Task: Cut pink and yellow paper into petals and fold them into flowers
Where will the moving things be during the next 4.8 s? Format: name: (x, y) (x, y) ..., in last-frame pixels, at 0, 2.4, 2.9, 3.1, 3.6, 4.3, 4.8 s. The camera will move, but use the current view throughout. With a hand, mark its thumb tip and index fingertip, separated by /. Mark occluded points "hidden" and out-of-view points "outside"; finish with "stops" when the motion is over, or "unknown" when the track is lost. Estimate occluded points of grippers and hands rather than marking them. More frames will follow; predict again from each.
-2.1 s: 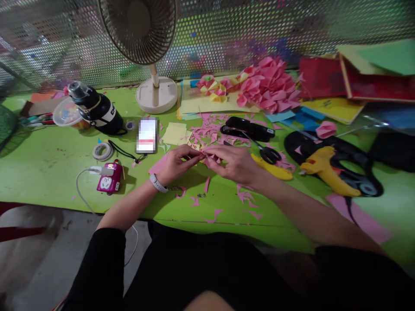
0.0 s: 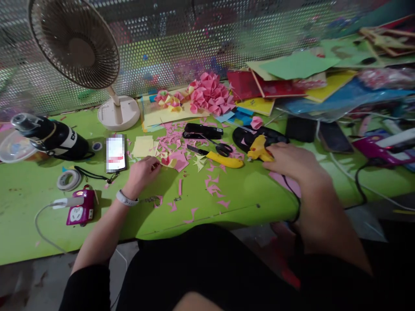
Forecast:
yellow hot glue gun: (261, 149) (195, 158) (187, 171) (185, 173) stops
right hand: (264, 161)/(267, 157) (187, 167)/(192, 166) (192, 181)/(191, 176) (187, 178)/(192, 177) (185, 180)/(189, 179) (187, 181)/(192, 179) (186, 179)/(194, 178)

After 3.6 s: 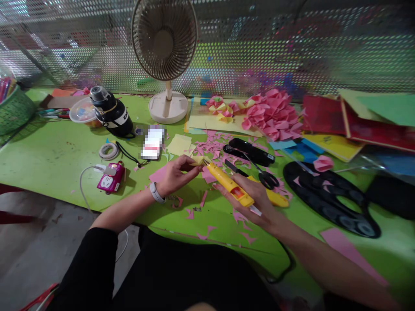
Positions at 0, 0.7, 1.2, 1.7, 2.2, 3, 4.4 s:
yellow hot glue gun: (228, 183) (228, 183) (229, 183) (227, 184) (287, 165) (332, 201) (330, 203)
small yellow paper flower: (198, 161) (198, 161) (198, 161) (198, 160) (199, 158) (197, 152) (206, 160)
left hand: (202, 170)/(195, 168) (200, 171)/(196, 168) (200, 171)/(196, 168) (201, 170)/(195, 168) (201, 166)/(194, 164) (199, 160)/(193, 159) (213, 181)/(203, 166)
right hand: (220, 191)/(223, 191) (224, 193)/(228, 193) (222, 190)/(231, 193) (223, 191)/(232, 195) (272, 175)/(287, 167) (328, 213)/(346, 203) (220, 177)/(217, 178)

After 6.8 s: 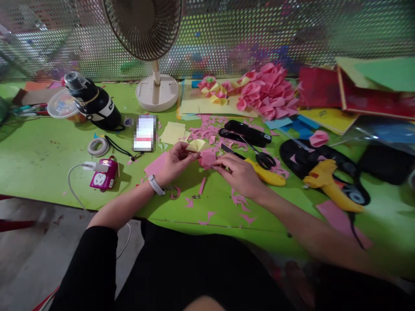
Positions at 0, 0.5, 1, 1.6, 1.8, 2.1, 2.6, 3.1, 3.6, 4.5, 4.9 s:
small pink paper flower: (206, 165) (213, 164) (216, 164) (217, 164) (217, 164) (216, 163) (214, 163) hidden hidden hidden (216, 155)
small yellow paper flower: (197, 146) (206, 153) (212, 157) (215, 159) (215, 159) (215, 156) (212, 159) (211, 161) (214, 160) (216, 162) (225, 155)
left hand: (200, 155)/(192, 151) (204, 163)/(200, 159) (207, 169)/(206, 165) (207, 170)/(207, 166) (208, 170)/(207, 166) (208, 168)/(205, 164) (210, 171)/(206, 169) (212, 173)/(206, 170) (209, 170)/(206, 167) (206, 173)/(207, 170) (201, 169)/(210, 163)
right hand: (213, 166)/(209, 168) (216, 168)/(214, 169) (216, 166)/(215, 168) (215, 168)/(220, 164) (216, 168)/(222, 161) (217, 169)/(221, 158) (215, 168)/(212, 163) (216, 169)/(212, 164) (216, 171)/(214, 156) (219, 169)/(215, 156) (227, 157)/(221, 156)

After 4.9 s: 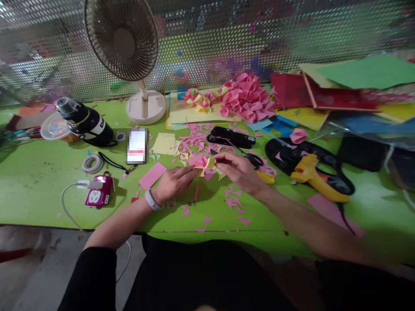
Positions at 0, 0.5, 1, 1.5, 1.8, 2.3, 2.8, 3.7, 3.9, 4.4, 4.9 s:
small pink paper flower: (202, 163) (205, 162) (208, 119) (223, 92) stops
small yellow paper flower: (207, 164) (208, 165) (205, 123) (217, 94) stops
yellow paper square: (164, 143) (164, 143) (164, 143) (164, 143) (164, 143) (166, 143) (169, 143) (195, 161) stops
left hand: (193, 178)/(201, 171) (195, 178)/(200, 169) (188, 169)/(189, 157) (179, 161)/(180, 149) (182, 162)/(184, 153) (167, 151)/(164, 144) (160, 145)/(161, 145) (197, 160)/(195, 160) (196, 159)/(199, 161) (204, 167)/(204, 165) (203, 168)/(204, 166)
right hand: (215, 163)/(210, 163) (213, 165)/(209, 166) (215, 121)/(217, 125) (204, 154)/(203, 151) (205, 173)/(200, 167) (203, 171)/(202, 169) (202, 171)/(201, 169) (206, 170)/(200, 170) (209, 161)/(208, 163) (207, 166)/(207, 166) (206, 166)/(208, 167)

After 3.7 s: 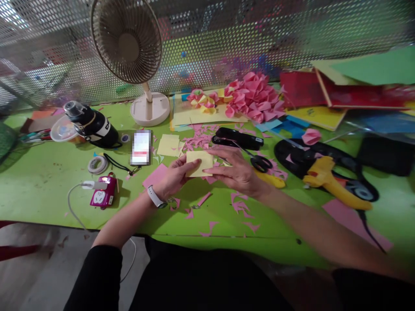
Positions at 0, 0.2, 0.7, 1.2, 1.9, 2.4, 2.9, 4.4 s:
yellow paper square: (199, 163) (203, 162) (203, 163) (202, 165) (205, 164) (206, 161) (206, 164) (203, 173)
left hand: (201, 162)/(199, 161) (200, 160)/(203, 163) (208, 170)/(208, 167) (207, 170)/(208, 168) (207, 171)/(205, 166) (203, 167)/(196, 160) (208, 173)/(203, 158) (207, 173)/(201, 175)
right hand: (210, 173)/(204, 172) (213, 163)/(212, 165) (211, 168)/(212, 168) (210, 168)/(212, 169) (209, 166)/(221, 175) (210, 172)/(209, 172) (210, 170)/(216, 175) (211, 177)/(204, 178)

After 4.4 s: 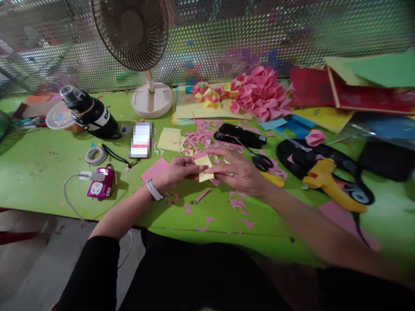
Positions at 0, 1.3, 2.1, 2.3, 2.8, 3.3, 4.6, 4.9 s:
yellow paper square: (204, 168) (206, 164) (206, 164) (207, 164) (210, 172) (209, 174) (186, 172) (189, 173)
pink paper rectangle: hidden hidden hidden hidden (202, 159) (202, 159) (202, 163) (211, 161)
left hand: (208, 169)/(201, 171) (210, 173)/(213, 172) (210, 171)/(213, 171) (209, 169)/(213, 171) (213, 175)/(214, 178) (216, 183)/(214, 186) (188, 174)/(178, 177) (201, 165)/(196, 160)
right hand: (212, 173)/(204, 173) (208, 166)/(211, 168) (207, 165)/(211, 168) (207, 166)/(211, 168) (209, 165)/(217, 172) (209, 169)/(218, 177) (209, 166)/(215, 167) (214, 154)/(220, 150)

